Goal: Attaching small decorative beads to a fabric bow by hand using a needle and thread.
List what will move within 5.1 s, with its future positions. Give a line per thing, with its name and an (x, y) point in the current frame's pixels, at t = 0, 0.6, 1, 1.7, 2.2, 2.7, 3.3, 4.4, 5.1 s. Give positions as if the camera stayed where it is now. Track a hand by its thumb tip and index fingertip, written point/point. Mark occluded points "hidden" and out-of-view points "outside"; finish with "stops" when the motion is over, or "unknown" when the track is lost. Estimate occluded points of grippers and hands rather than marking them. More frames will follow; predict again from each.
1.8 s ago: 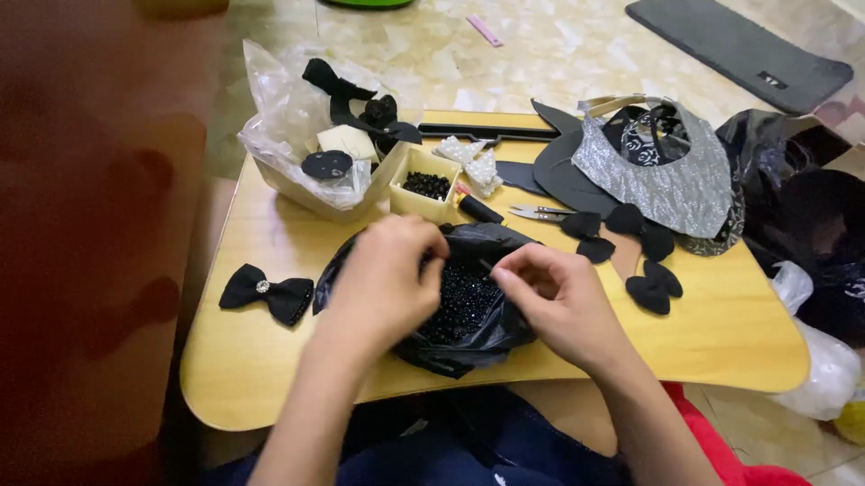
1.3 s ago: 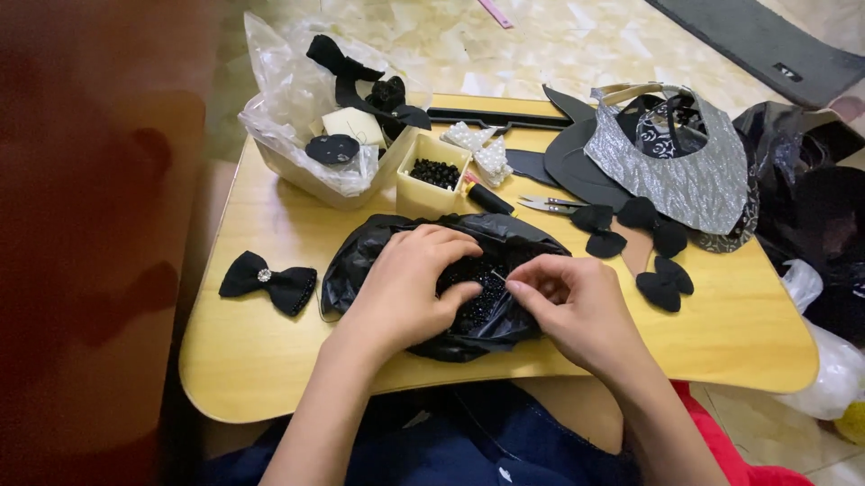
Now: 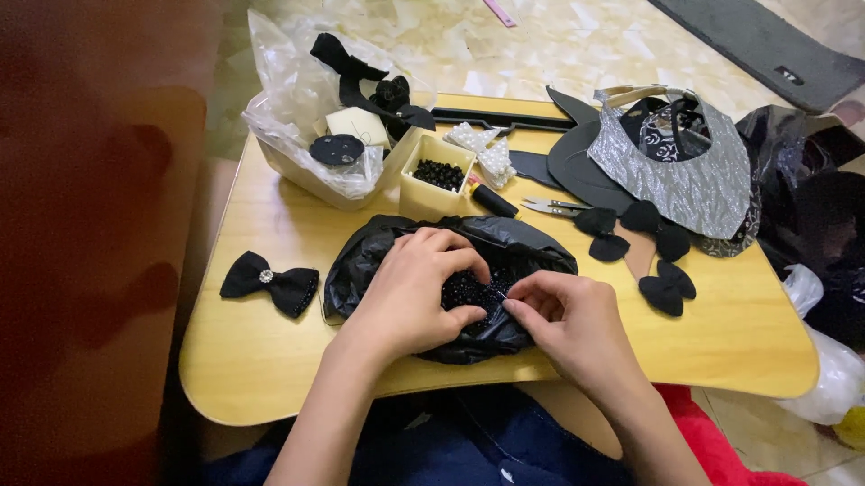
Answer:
sewing needle with thread: (499, 293) (510, 296) (507, 295) (509, 299) (505, 296) (554, 262) (530, 279) (501, 303) (500, 303)
left hand: (478, 317)/(478, 287) (474, 313)/(469, 311) (474, 319)/(467, 314) (473, 320)/(468, 314) (475, 318)/(468, 316) (477, 320)/(471, 317) (474, 322)/(468, 318) (470, 323)/(462, 321) (472, 325)/(461, 321)
right hand: (518, 313)/(511, 301) (525, 304)/(520, 298) (527, 312)/(520, 309) (525, 316)/(521, 312) (522, 310)/(511, 303) (565, 266)/(545, 254) (540, 282)/(534, 274) (519, 318)/(500, 305) (519, 314)/(514, 313)

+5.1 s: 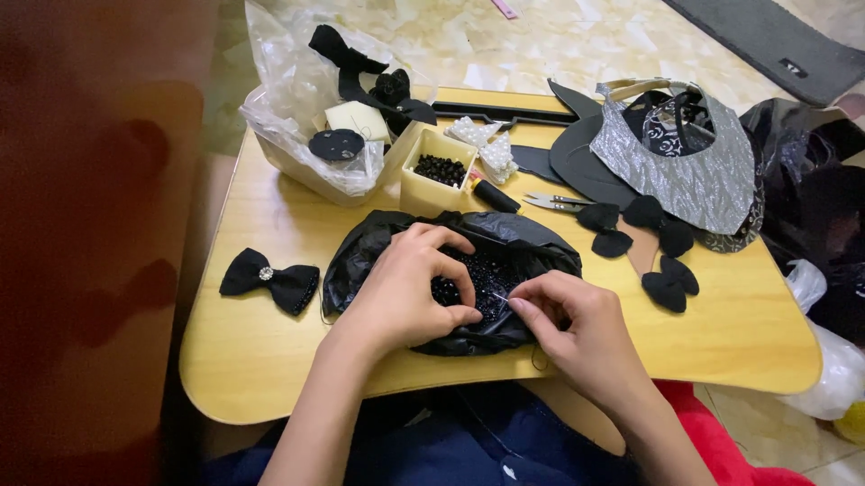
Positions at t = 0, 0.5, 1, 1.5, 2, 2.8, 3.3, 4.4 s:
sewing needle with thread: (500, 297) (501, 296) (503, 299) (505, 301) (508, 305) (508, 304) (509, 299) (517, 230)
left hand: (472, 319)/(462, 315) (471, 318)/(463, 316) (472, 319)/(463, 314) (471, 319)/(463, 314) (472, 320)/(463, 315) (473, 321)/(464, 314) (472, 320)/(463, 315) (516, 232)/(511, 224)
right hand: (520, 308)/(514, 306) (521, 309)/(516, 307) (520, 314)/(500, 303) (526, 311)/(520, 312) (527, 313)/(522, 315) (525, 315)/(512, 311) (530, 311)/(521, 310) (522, 237)/(512, 244)

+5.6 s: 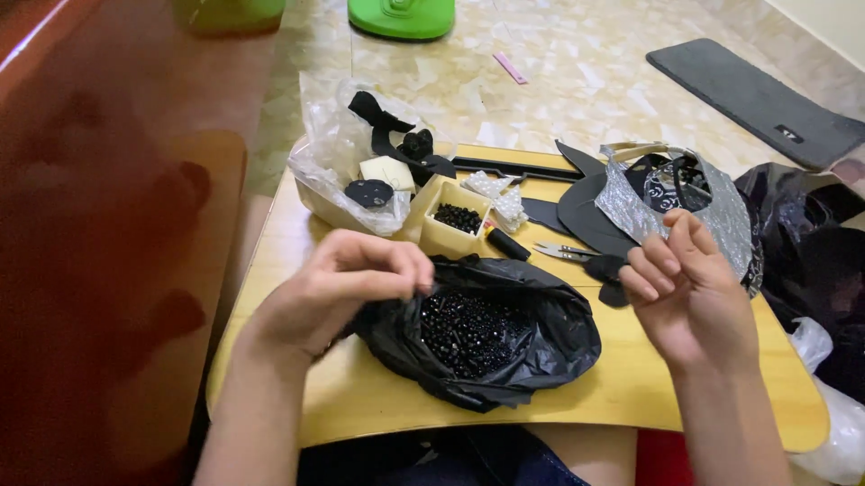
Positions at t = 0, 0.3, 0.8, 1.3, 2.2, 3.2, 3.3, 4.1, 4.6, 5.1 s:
black fabric bow with rhinestone: (347, 332) (358, 338) (354, 324) (407, 345) (456, 284) (492, 285) (493, 285) (478, 221) (495, 221) (497, 226)
sewing needle with thread: (672, 216) (670, 229) (674, 227) (451, 269) (474, 275) (522, 251) (528, 252) (523, 257) (534, 259) (528, 264)
left hand: (403, 289)/(404, 295) (359, 274)/(364, 283) (398, 262)/(400, 273) (457, 283)/(451, 297) (479, 310)/(469, 256) (498, 265)/(509, 261) (502, 265)/(512, 259) (494, 236)/(490, 232) (498, 244)/(496, 235) (498, 249)/(491, 242)
right hand: (687, 217)/(676, 218) (681, 231)/(675, 232) (680, 243)/(674, 226) (457, 269)/(438, 275) (481, 279)/(483, 290) (532, 256)/(525, 252) (539, 257)/(534, 252) (536, 261)/(531, 251) (547, 267)/(540, 260) (539, 272)/(538, 267)

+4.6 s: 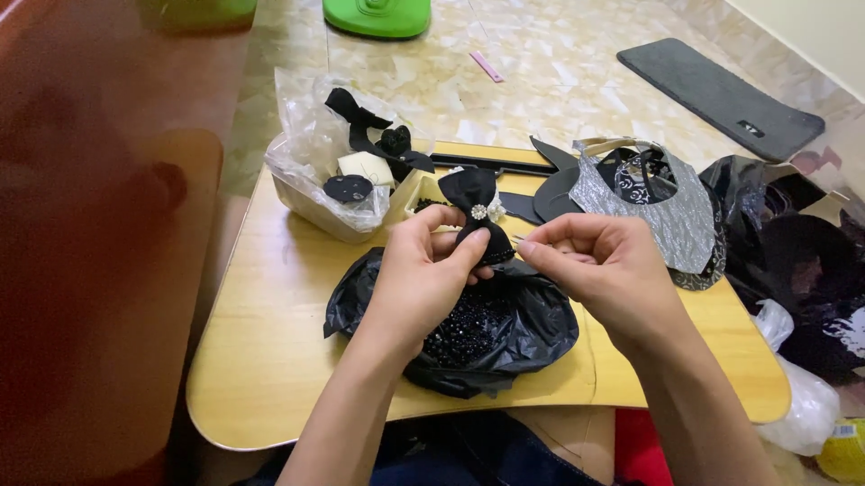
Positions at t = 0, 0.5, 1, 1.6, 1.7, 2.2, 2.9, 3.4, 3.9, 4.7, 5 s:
black fabric bow with rhinestone: (478, 215) (479, 219) (482, 219) (478, 221) (479, 221) (478, 221) (478, 223) (478, 225) (308, 172) (240, 230) (240, 233)
left hand: (481, 235)/(479, 226) (482, 239)/(474, 233) (482, 237)/(477, 232) (505, 264)/(485, 240) (505, 266)/(483, 240) (502, 267)/(483, 239) (500, 269)/(486, 241) (499, 271)/(482, 243) (309, 169)/(314, 167) (233, 204)/(235, 211) (232, 205)/(235, 213)
right hand: (528, 254)/(521, 248) (521, 260)/(520, 255) (521, 262)/(522, 260) (527, 261)/(524, 255) (530, 262)/(525, 254) (523, 270)/(518, 257) (523, 268)/(522, 262) (519, 275)/(519, 272) (516, 272)/(512, 277) (559, 274)/(557, 280) (580, 281)/(579, 289)

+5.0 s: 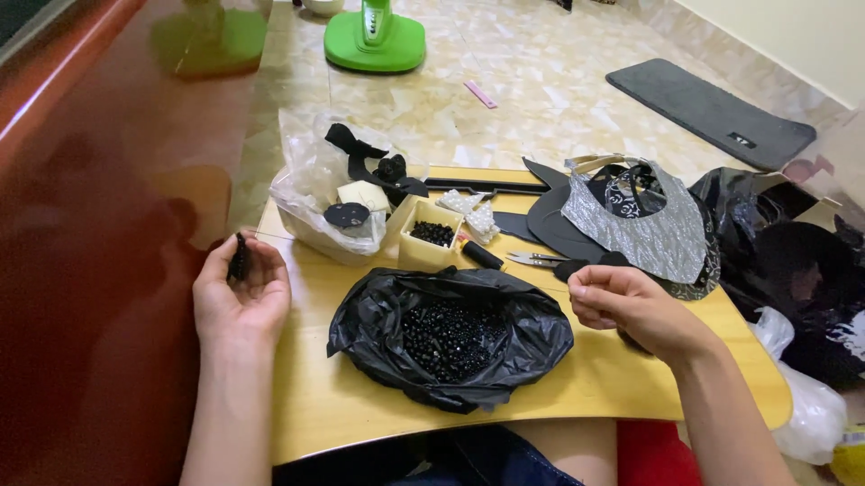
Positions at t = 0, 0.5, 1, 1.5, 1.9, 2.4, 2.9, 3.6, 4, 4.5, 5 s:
black fabric bow with rhinestone: (239, 259) (256, 239) (380, 217) (352, 217) (370, 218) (272, 200) (280, 192) (392, 220) stops
sewing needle with thread: hidden (503, 352) (503, 352) (503, 352) hidden hidden hidden (454, 233) stops
left hand: (231, 233)/(234, 240) (271, 232)/(271, 235) (412, 263)/(385, 237) (387, 264)/(358, 231) (394, 264)/(374, 229) (294, 229)/(266, 215) (320, 219)/(296, 196) (443, 230)/(408, 216) (443, 230)/(408, 212) (446, 232)/(414, 216) (449, 233)/(422, 221)
right hand: (572, 293)/(571, 300) (546, 284)/(542, 276) (417, 274)/(401, 244) (486, 254)/(460, 237) (480, 263)/(465, 280) (647, 228)/(632, 243) (672, 219)/(652, 227) (469, 248)/(450, 245) (470, 257)/(449, 252) stops

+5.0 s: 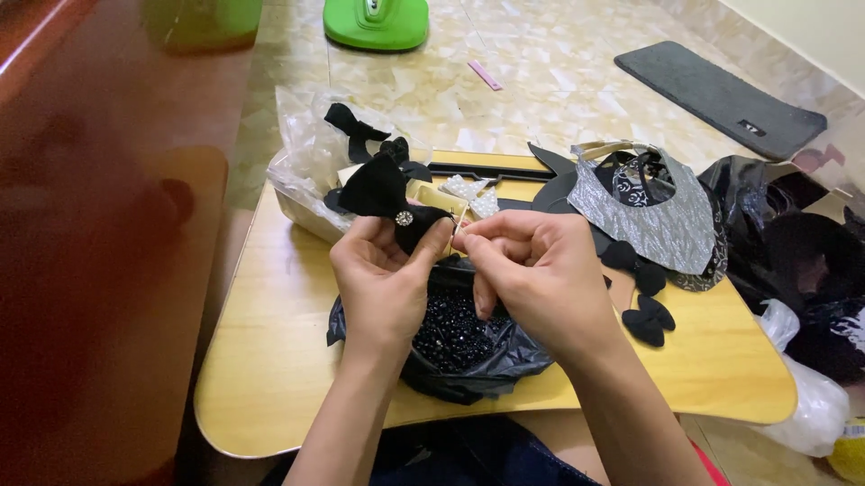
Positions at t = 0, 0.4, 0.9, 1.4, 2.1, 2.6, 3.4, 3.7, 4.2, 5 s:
black fabric bow with rhinestone: (400, 212) (403, 212) (410, 213) (423, 218) (407, 213) (425, 227) (468, 260) (491, 240) (424, 237) (437, 251)
sewing needle with thread: (459, 223) (459, 219) (467, 228) (483, 240) hidden hidden hidden hidden hidden hidden
left hand: (454, 222)/(426, 209) (453, 223)/(431, 211) (459, 236)/(436, 221) (466, 241)/(459, 234) (416, 228)/(434, 234) (435, 236)/(455, 250) (476, 263)/(480, 283) (438, 234)/(439, 239) (428, 223)/(436, 206) (458, 247)/(445, 271)
right hand: (474, 245)/(453, 244) (462, 238)/(444, 241) (459, 247)/(469, 250) (538, 192)/(528, 200) (678, 238)/(664, 257) (643, 241)/(640, 252) (493, 269)/(487, 275) (516, 246)/(511, 259) (590, 233)/(569, 239) (596, 237)/(593, 234)

